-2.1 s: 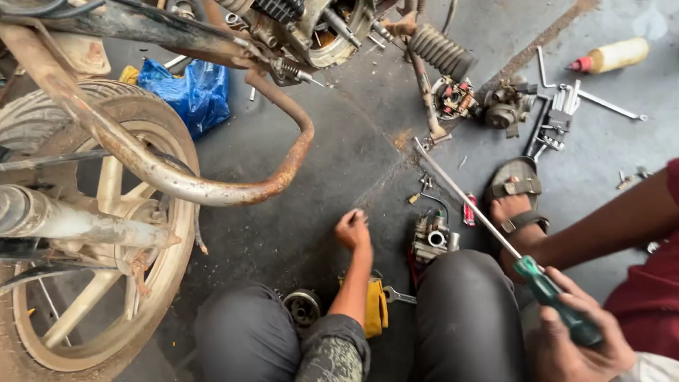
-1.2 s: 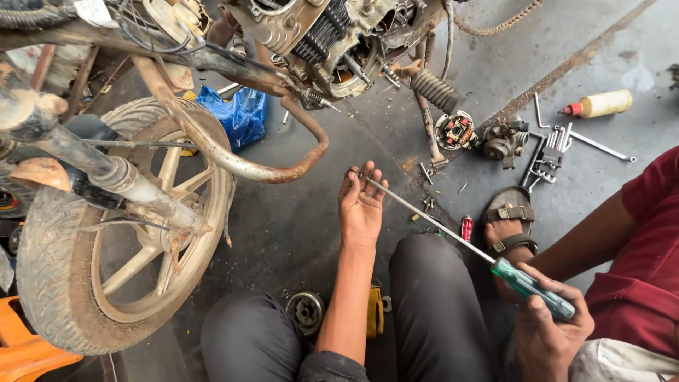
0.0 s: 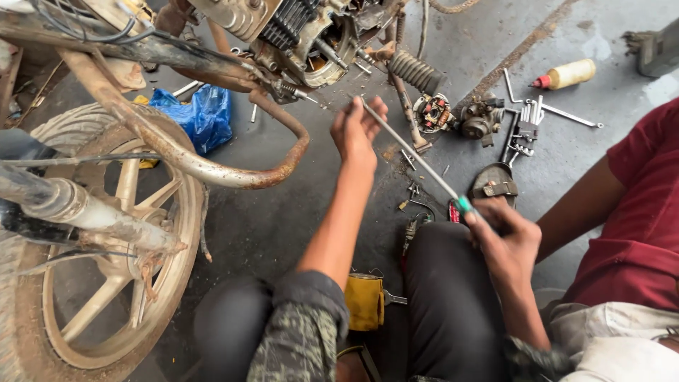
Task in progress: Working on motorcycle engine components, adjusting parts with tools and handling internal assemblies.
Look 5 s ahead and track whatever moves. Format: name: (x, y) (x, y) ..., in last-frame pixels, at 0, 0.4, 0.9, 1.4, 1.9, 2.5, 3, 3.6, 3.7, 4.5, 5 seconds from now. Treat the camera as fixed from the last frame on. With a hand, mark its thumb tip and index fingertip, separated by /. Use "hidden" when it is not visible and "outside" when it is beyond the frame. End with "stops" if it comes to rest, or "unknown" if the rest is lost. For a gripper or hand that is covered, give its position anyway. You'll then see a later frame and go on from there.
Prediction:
long screwdriver with green handle: (430, 170) (416, 129) (419, 117) (417, 115) (414, 114) (411, 114) (414, 113) (413, 113) (414, 113) (415, 108) (416, 106)
left hand: (356, 97)/(360, 99) (361, 69)/(364, 68) (350, 54)/(357, 52) (349, 51)/(356, 47) (349, 48)/(355, 44) (343, 47)/(352, 45) (343, 47)/(351, 46) (344, 44)/(354, 40) (344, 45)/(353, 41) (344, 46)/(353, 45) (380, 72)/(390, 68)
right hand: (469, 216)/(474, 207) (450, 171)/(455, 163) (443, 152)/(448, 143) (438, 144)/(445, 137) (438, 144)/(443, 137) (438, 142)/(443, 137) (440, 143)/(446, 135) (441, 144)/(448, 138) (441, 144)/(447, 138) (447, 137)/(452, 135) (452, 128)/(450, 134)

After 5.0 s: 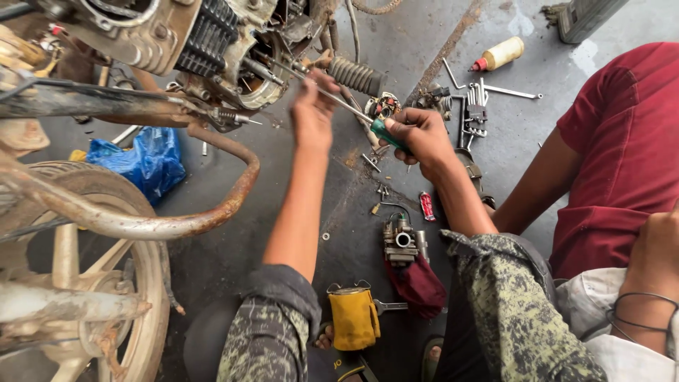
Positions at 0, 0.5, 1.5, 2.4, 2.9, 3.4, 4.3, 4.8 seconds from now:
long screwdriver with green handle: (345, 106) (337, 114) (338, 123) (342, 120) (342, 122) (337, 123) (329, 113) (331, 117)
left hand: (303, 79)/(313, 73) (381, 147)/(371, 123) (370, 127)/(346, 107) (371, 121)/(353, 104) (376, 127)/(349, 102) (367, 126)/(345, 101) (363, 114)/(331, 102) (366, 119)/(335, 105)
right hand: (386, 121)/(387, 128) (376, 128)/(374, 137) (404, 135)/(392, 140) (393, 173)/(402, 142) (415, 134)/(404, 140) (405, 129)/(392, 150) (388, 133)/(379, 140) (380, 138)/(380, 145)

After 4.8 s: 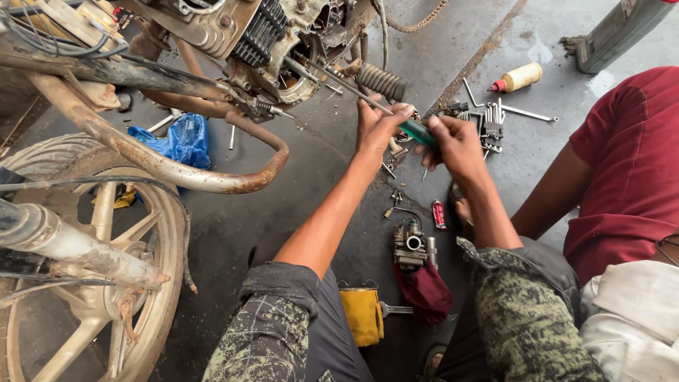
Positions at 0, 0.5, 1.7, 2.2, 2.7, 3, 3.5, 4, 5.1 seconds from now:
long screwdriver with green handle: (378, 106) (378, 105) (387, 112) (378, 115) (374, 118) (374, 120) (368, 121) (366, 116) (354, 117)
left hand: (409, 111)/(380, 98) (411, 106)/(381, 97) (411, 118)/(382, 103) (404, 118)/(383, 116) (402, 117)/(380, 110) (398, 121)/(380, 106) (388, 123)/(370, 106) (392, 120)/(374, 107) (388, 118)/(367, 110)
right hand: (423, 126)/(420, 134) (424, 137)/(427, 130) (432, 134)/(428, 133) (417, 141)/(419, 135) (405, 146)/(414, 136) (421, 124)/(411, 136) (410, 124)/(398, 134) (417, 127)/(402, 134) (399, 137)/(404, 135)

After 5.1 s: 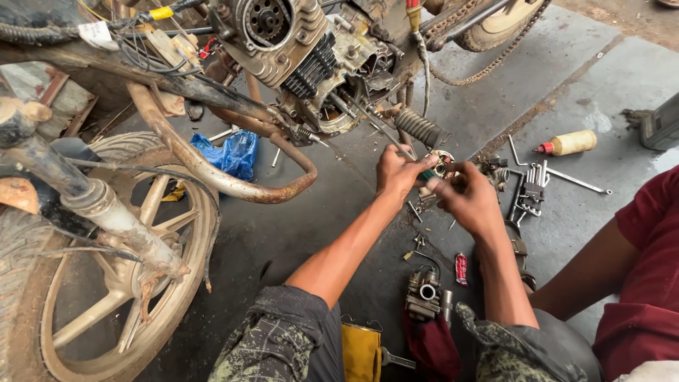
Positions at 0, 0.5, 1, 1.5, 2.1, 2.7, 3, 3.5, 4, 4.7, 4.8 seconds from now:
long screwdriver with green handle: (401, 149) (414, 155) (419, 147) (412, 150) (410, 148) (411, 143) (411, 141) (412, 141) (413, 140) (411, 144) (411, 148)
right hand: (442, 175)/(447, 174) (447, 171)/(448, 173) (462, 160)/(446, 173) (455, 163)/(442, 173) (455, 164)/(440, 168) (464, 162)/(449, 170) (446, 178)/(448, 171) (443, 169)/(444, 170) (448, 173)/(448, 169) (461, 164)/(448, 171) (460, 164)/(447, 172)

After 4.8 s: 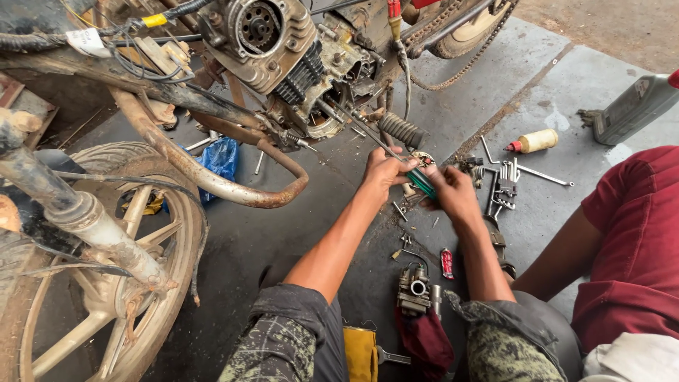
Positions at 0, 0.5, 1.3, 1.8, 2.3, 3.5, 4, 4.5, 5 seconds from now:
long screwdriver with green handle: (393, 154) (393, 149) (395, 145) (393, 142) (402, 145) (403, 146) (407, 150) (412, 154) (403, 152)
left hand: (414, 160)/(402, 146) (414, 155)/(399, 145) (421, 147)/(406, 147) (414, 150)/(409, 144) (422, 153)/(418, 149) (429, 153)/(425, 156) (357, 182)/(354, 183) (344, 183)/(341, 200) (329, 176)/(337, 188)
right hand: (440, 167)/(428, 176) (430, 177)/(425, 174) (428, 179)/(431, 186) (425, 171)/(431, 183) (442, 158)/(443, 173) (431, 164)/(439, 163) (441, 162)/(434, 177) (424, 181)/(434, 161) (423, 179)/(424, 163)

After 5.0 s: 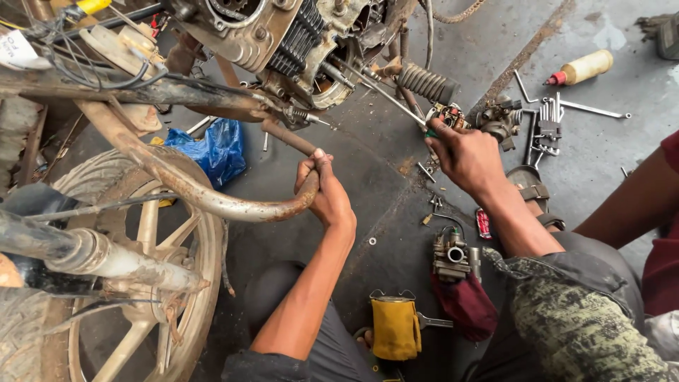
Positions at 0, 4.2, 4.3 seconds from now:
long screwdriver with green handle: (403, 109) (373, 188) (356, 196)
left hand: (319, 151)/(330, 163) outside outside
right hand: (430, 140)/(431, 119) (378, 174)/(376, 164) (391, 194)/(386, 180)

